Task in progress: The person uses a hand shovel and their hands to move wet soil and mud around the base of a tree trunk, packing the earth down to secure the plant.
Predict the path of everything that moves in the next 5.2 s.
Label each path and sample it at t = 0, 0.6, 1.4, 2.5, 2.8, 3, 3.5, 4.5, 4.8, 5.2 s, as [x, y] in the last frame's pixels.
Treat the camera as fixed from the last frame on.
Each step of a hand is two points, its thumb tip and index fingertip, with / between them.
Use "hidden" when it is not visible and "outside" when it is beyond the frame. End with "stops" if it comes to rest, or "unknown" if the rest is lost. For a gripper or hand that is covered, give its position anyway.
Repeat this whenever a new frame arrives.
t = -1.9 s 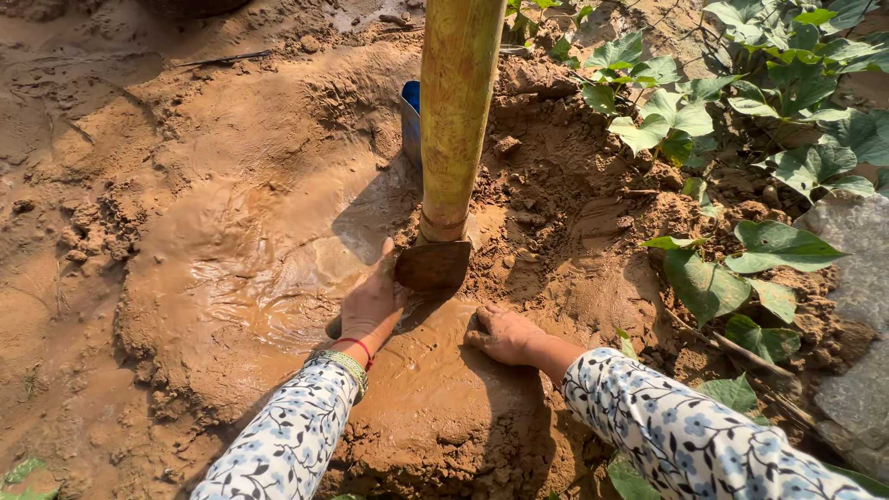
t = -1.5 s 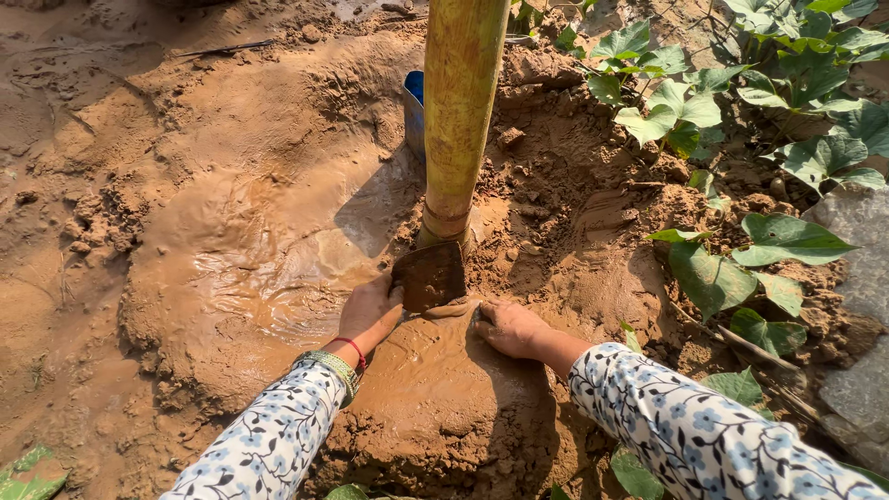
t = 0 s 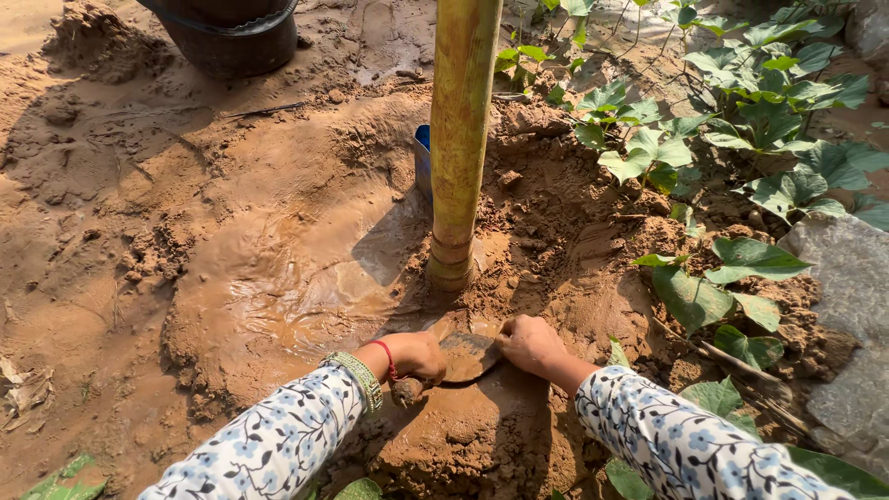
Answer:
metal hand shovel with wooden handle: [456, 361] [480, 332] [474, 376] [522, 337] [522, 288] [522, 290] [527, 268] [547, 203] [608, 162] [599, 201]
left hand: [423, 372]/[428, 372] [469, 354]/[457, 355] [440, 396]/[435, 393] [498, 353]/[495, 351] [523, 302]/[511, 298] [523, 298]/[517, 292] [539, 289]/[530, 277] [563, 230]/[559, 216] [603, 202]/[605, 180] [588, 215]/[583, 207]
right hand: [499, 337]/[502, 337] [516, 316]/[519, 311] [510, 352]/[524, 359] [585, 289]/[604, 271] [585, 278]/[617, 258] [575, 281]/[602, 252] [570, 295]/[578, 264] [573, 291]/[580, 273] [572, 299]/[579, 276] [574, 301]/[581, 271]

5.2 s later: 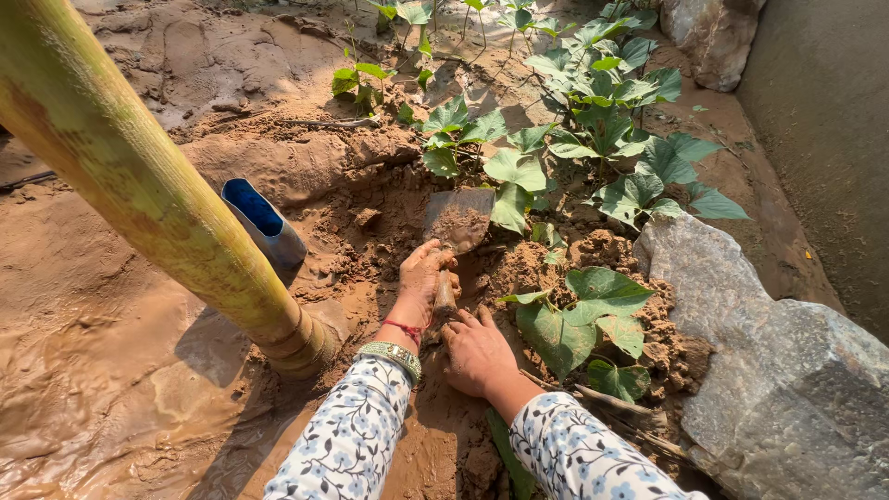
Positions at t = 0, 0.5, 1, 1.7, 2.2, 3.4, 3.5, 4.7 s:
metal hand shovel with wooden handle: [454, 233] [416, 234] [456, 276] [445, 290] [372, 252] [425, 284] [424, 280] [389, 252]
left hand: [445, 254]/[440, 241] [424, 268]/[426, 266] [425, 282]/[425, 284] [436, 330]/[421, 311] [395, 301]/[380, 293] [420, 313]/[397, 282] [418, 311]/[395, 279] [385, 310]/[367, 272]
right hand: [440, 370]/[445, 327] [447, 333]/[456, 285] [451, 322]/[469, 273] [453, 322]/[471, 270] [454, 319]/[471, 273] [451, 328]/[470, 283] stops

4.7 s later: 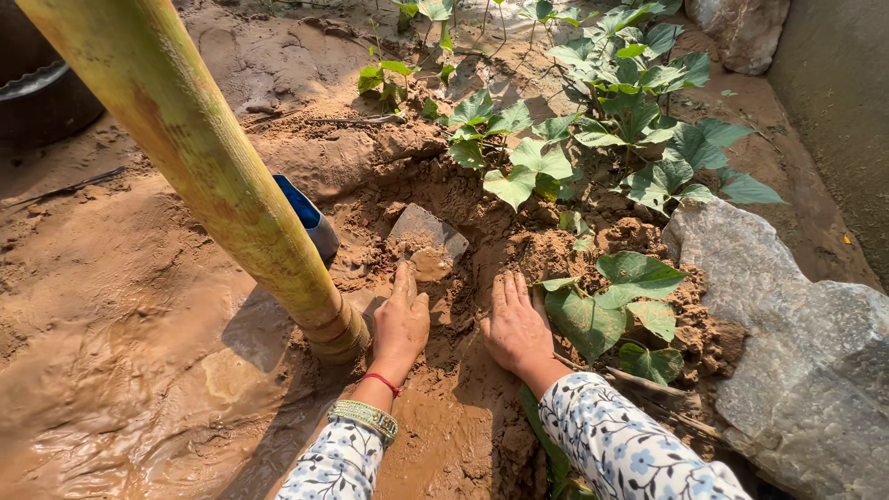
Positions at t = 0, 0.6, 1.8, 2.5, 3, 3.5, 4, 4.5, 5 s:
metal hand shovel with wooden handle: [424, 247] [412, 284] [402, 339] [417, 306] [437, 338] [396, 320] [384, 299] [383, 292] [431, 284]
left hand: [421, 302]/[403, 266] [409, 354]/[391, 311] [414, 374]/[383, 357] [422, 343]/[397, 323] [418, 376]/[407, 342] [406, 358]/[382, 346] [407, 330]/[379, 328] [409, 323]/[382, 322] [431, 319]/[409, 298]
right hand: [485, 317]/[502, 277] [486, 323]/[502, 282] [483, 344]/[498, 306] stops

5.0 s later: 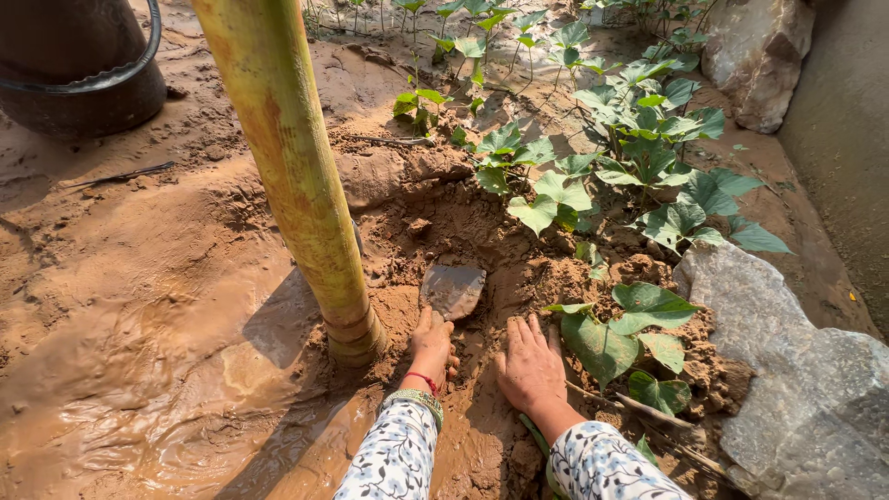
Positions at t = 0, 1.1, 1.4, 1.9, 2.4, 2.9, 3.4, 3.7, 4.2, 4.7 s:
metal hand shovel with wooden handle: [450, 294] [442, 292] [454, 321] [424, 347] [449, 307] [451, 305] [449, 319] [441, 349] [434, 334] [448, 310]
left hand: [449, 327]/[427, 307] [439, 316]/[424, 300] [436, 354]/[434, 327] [394, 392]/[396, 346] [438, 340]/[424, 309] [442, 331]/[437, 329] [437, 345]/[433, 338] [428, 374]/[426, 368] [432, 362]/[430, 358] [445, 340]/[437, 333]
right hand: [498, 352]/[514, 317] [500, 353]/[515, 319] [498, 355]/[511, 320] [498, 358]/[510, 321] [499, 359]/[512, 323] [502, 360]/[513, 324] [502, 361]/[514, 325] [499, 364]/[510, 326] [493, 367]/[499, 325] [487, 374]/[500, 325]

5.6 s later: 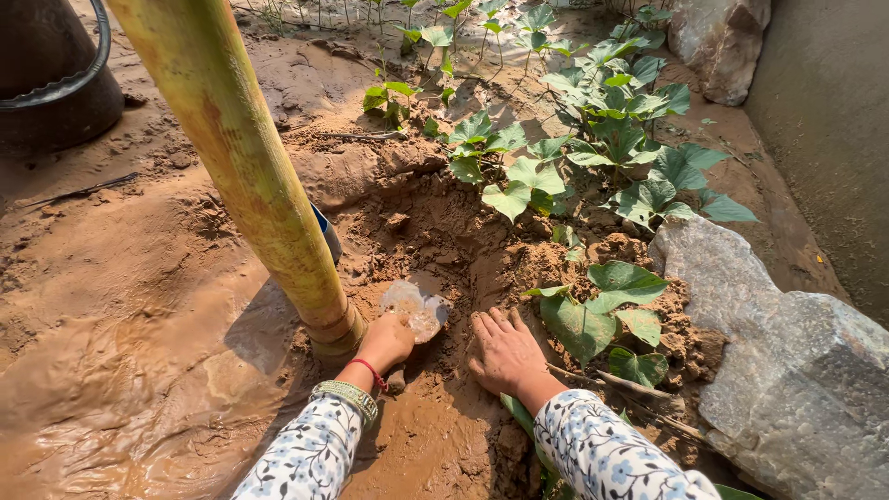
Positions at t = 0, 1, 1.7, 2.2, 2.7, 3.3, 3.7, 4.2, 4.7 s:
metal hand shovel with wooden handle: [413, 314] [398, 381] [408, 313] [401, 374] [397, 375] [422, 325] [419, 265] [417, 273] [407, 269]
left hand: [410, 332]/[407, 327] [378, 411]/[379, 411] [415, 337]/[408, 338] [387, 399]/[389, 398] [394, 394]/[399, 387] [425, 352]/[427, 348] [420, 274]/[425, 274] [435, 316]/[437, 317] [427, 313]/[426, 316]
right hand: [470, 361]/[477, 313] [468, 369]/[473, 323] [468, 363]/[474, 319] [467, 368]/[471, 323] [465, 368]/[472, 325] [427, 319]/[435, 335] [444, 241]/[426, 266] [420, 245]/[402, 268] [417, 254]/[401, 277]

